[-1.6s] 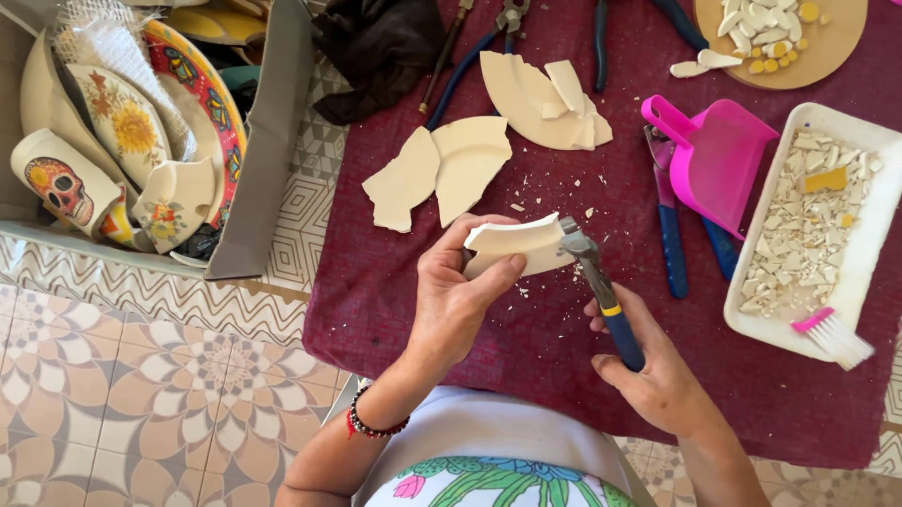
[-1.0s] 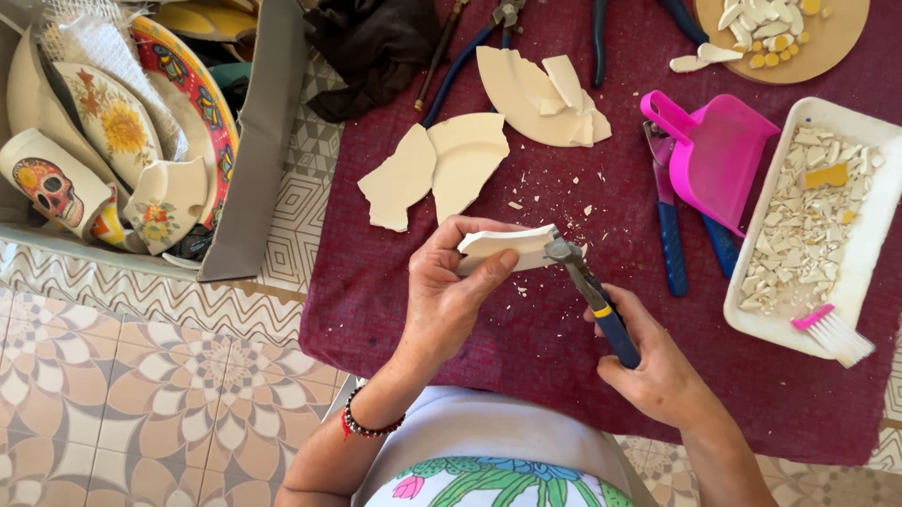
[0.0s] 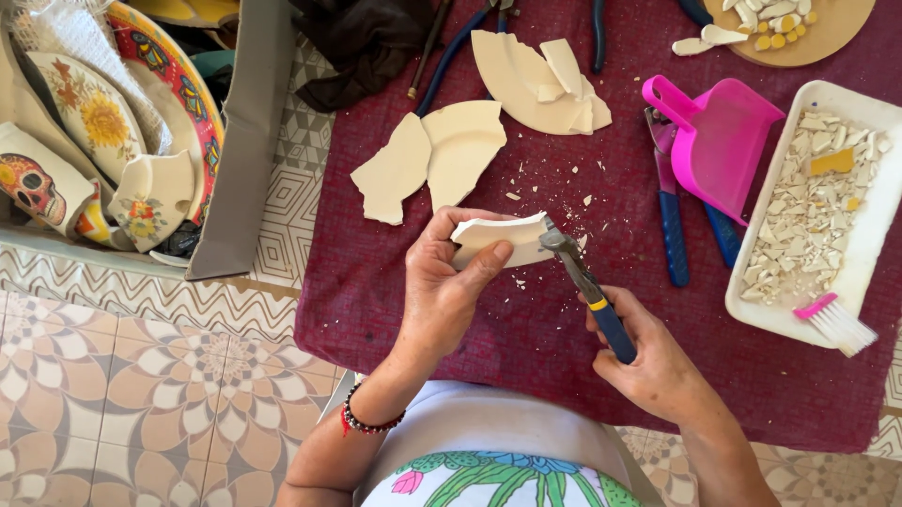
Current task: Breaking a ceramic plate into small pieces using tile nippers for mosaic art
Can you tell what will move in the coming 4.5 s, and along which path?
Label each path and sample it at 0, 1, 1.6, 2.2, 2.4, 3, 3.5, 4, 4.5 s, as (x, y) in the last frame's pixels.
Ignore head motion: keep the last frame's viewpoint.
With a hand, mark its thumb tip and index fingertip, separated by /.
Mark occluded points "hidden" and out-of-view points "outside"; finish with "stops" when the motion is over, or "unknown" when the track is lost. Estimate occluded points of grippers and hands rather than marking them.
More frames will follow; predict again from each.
blue-handled tile nippers with yellow bands: (589, 287) (587, 277) (625, 258) (631, 265) (616, 268) (593, 279) (582, 281) stops
white ceramic plate piece: (503, 239) (511, 241) (519, 245) (522, 213) (528, 211) (535, 202) (511, 224) stops
left hand: (508, 246)/(497, 226) (513, 237)/(498, 224) (509, 263)/(473, 191) (496, 220)/(507, 210) (476, 209)/(513, 206) (502, 229)/(502, 197) (525, 238)/(523, 222) stops
right hand: (602, 354)/(583, 306) (584, 330)/(595, 336) (602, 333)/(592, 301) (607, 332)/(594, 286) (597, 334)/(583, 289) (589, 345)/(579, 298) (581, 346)/(576, 292) (584, 335)/(572, 311) (573, 326)/(578, 325)

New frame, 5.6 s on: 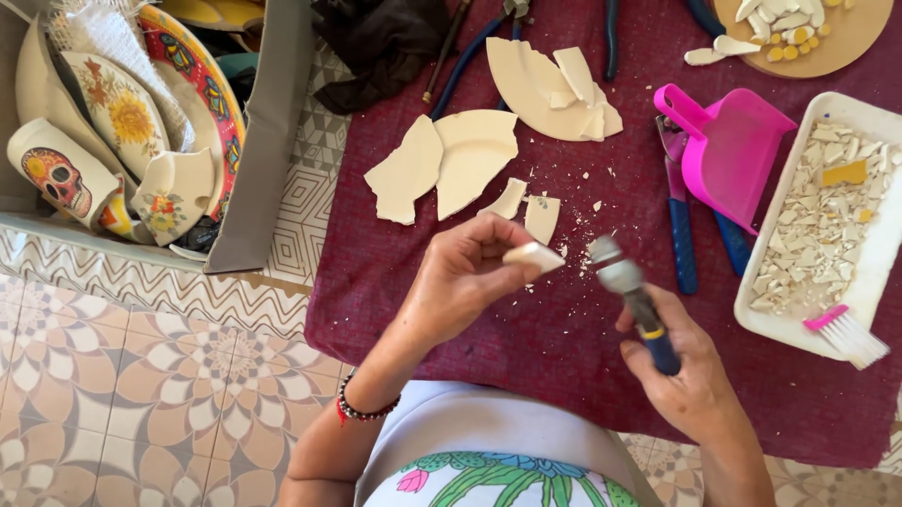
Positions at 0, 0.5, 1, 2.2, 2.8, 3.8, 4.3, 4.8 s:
blue-handled tile nippers with yellow bands: (638, 307) (613, 295) (601, 293) (602, 292) (598, 293) (639, 268) (658, 267) (653, 274)
white ceramic plate piece: (534, 258) (544, 249) (542, 244) (536, 246) (535, 245) (586, 177) (577, 190) (577, 190)
small ceramic piece with grey mark: (541, 217) (541, 217) (541, 217) (541, 217) (541, 217) (541, 217) (541, 217) (571, 226)
left hand: (537, 275)/(527, 253) (539, 259)/(542, 229) (542, 258)/(539, 230) (538, 255)/(536, 232) (537, 253)/(533, 228) (576, 179)/(594, 158) (540, 202)/(547, 180) (564, 228)/(574, 211)
right hand: (627, 346)/(622, 313) (625, 351)/(628, 278) (614, 346)/(613, 284) (623, 350)/(616, 304) (610, 341)/(610, 319) (625, 323)/(636, 293) (637, 325)/(641, 292) (634, 331)/(639, 288)

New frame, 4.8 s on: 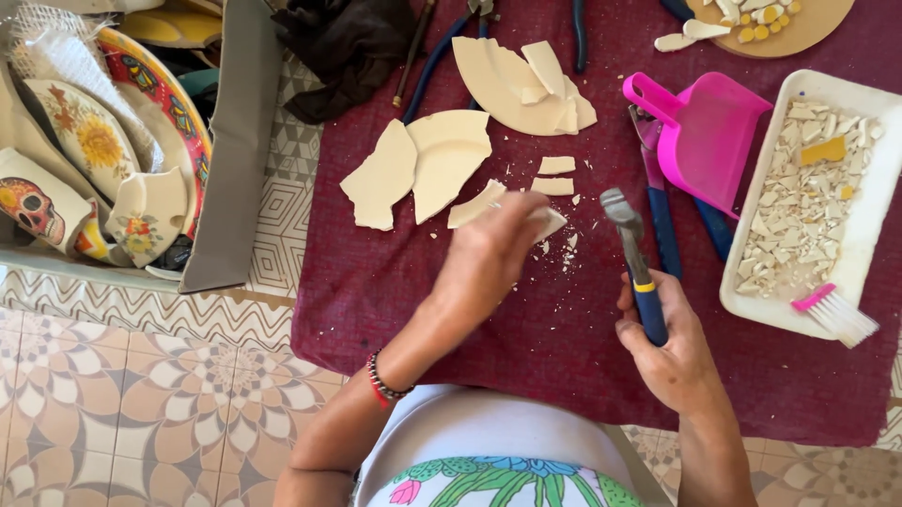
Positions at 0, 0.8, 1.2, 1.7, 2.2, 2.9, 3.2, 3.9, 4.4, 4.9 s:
blue-handled tile nippers with yellow bands: (636, 265) (602, 277) (600, 278) (601, 279) (620, 262) (656, 256) (654, 254) (671, 268) (631, 274) (613, 276)
curved white ceramic rim strip: (476, 204) (476, 204) (476, 204) (476, 204) (476, 204) (476, 204) (476, 204) (467, 205) (490, 203) (509, 199)
small ceramic piece with grey mark: (547, 223) (537, 224) (537, 231) (537, 229) (546, 219) (562, 180) (560, 176) (568, 198) stops
left hand: (541, 225)/(550, 207) (522, 231)/(538, 202) (524, 235)/(542, 211) (538, 233)/(548, 205) (540, 221)/(544, 197) (552, 208)/(570, 156) (552, 198)/(560, 135) (477, 218)/(464, 202) (520, 223)/(496, 201) (515, 203)/(537, 189)
right hand: (620, 324)/(624, 280) (601, 334)/(604, 279) (602, 335)/(601, 291) (609, 333)/(600, 303) (616, 321)/(613, 297) (626, 317)/(626, 292) (625, 316)/(623, 288) (625, 337)/(601, 294) (610, 336)/(604, 287) (597, 336)/(596, 286)

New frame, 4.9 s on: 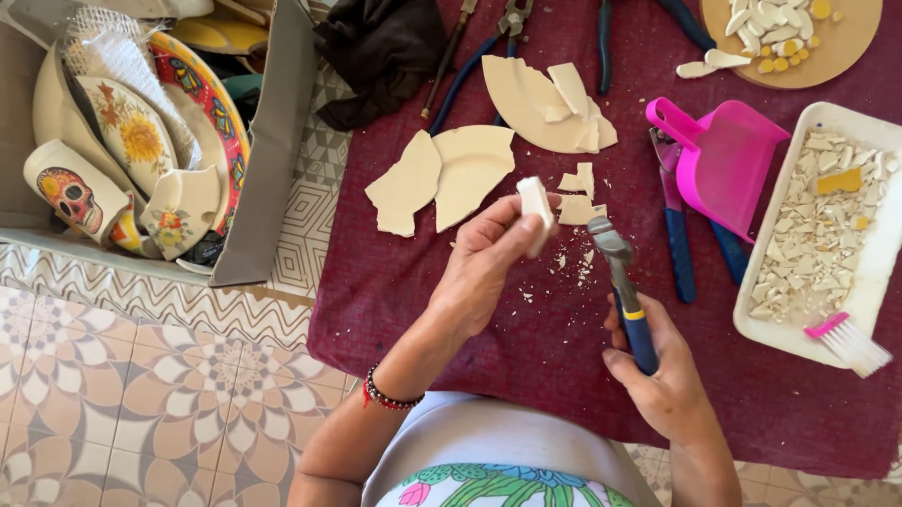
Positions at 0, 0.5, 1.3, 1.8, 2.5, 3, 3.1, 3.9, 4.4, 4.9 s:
blue-handled tile nippers with yellow bands: (626, 293) (606, 289) (604, 286) (614, 279) (702, 281) (691, 287) (689, 289) (650, 292) (614, 292) (602, 298)
curved white ceramic rim strip: (536, 213) (553, 234) (551, 231) (541, 221) (602, 209) stops
large jagged cream plate shard: (404, 183) (404, 183) (404, 183) (404, 183) (404, 183) (405, 178) (404, 182) (486, 188) (531, 202) (538, 205)
left hand: (536, 217)/(557, 205) (567, 245)/(561, 231) (566, 240)/(563, 230) (564, 232)/(559, 214) (420, 184)/(433, 167) (419, 209)/(388, 165) (422, 214)/(385, 167) (462, 182)/(469, 165) (529, 234)/(500, 160) (533, 233)/(514, 171)
right hand: (607, 352)/(608, 302) (602, 344)/(619, 283) (609, 340)/(613, 302) (613, 335)/(626, 306) (651, 344)/(648, 309) (643, 359)/(610, 312) (640, 362)/(608, 315) (614, 359)/(600, 314) (596, 353)/(594, 298) (594, 361)/(583, 311)

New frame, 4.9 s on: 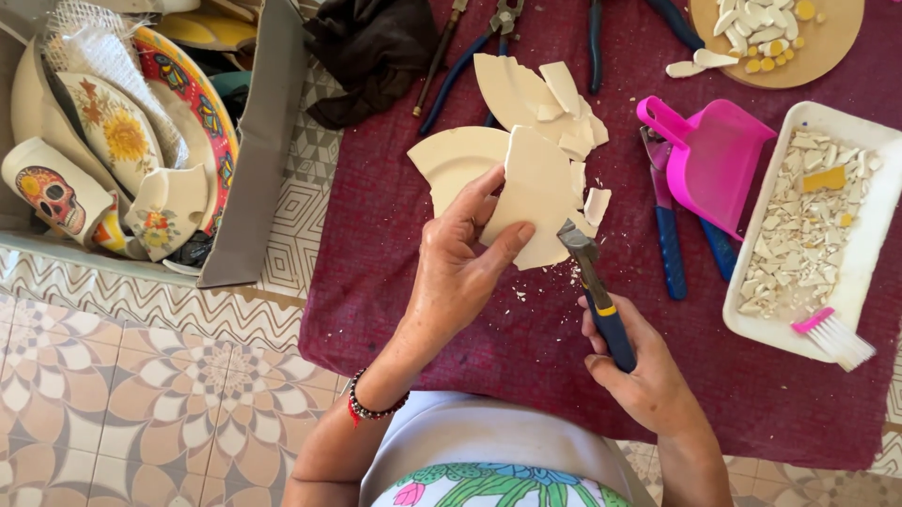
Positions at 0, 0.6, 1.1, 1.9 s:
left hand: (529, 229)/(510, 166) (527, 229)/(509, 176) (528, 231)/(509, 180) (535, 239)/(514, 184)

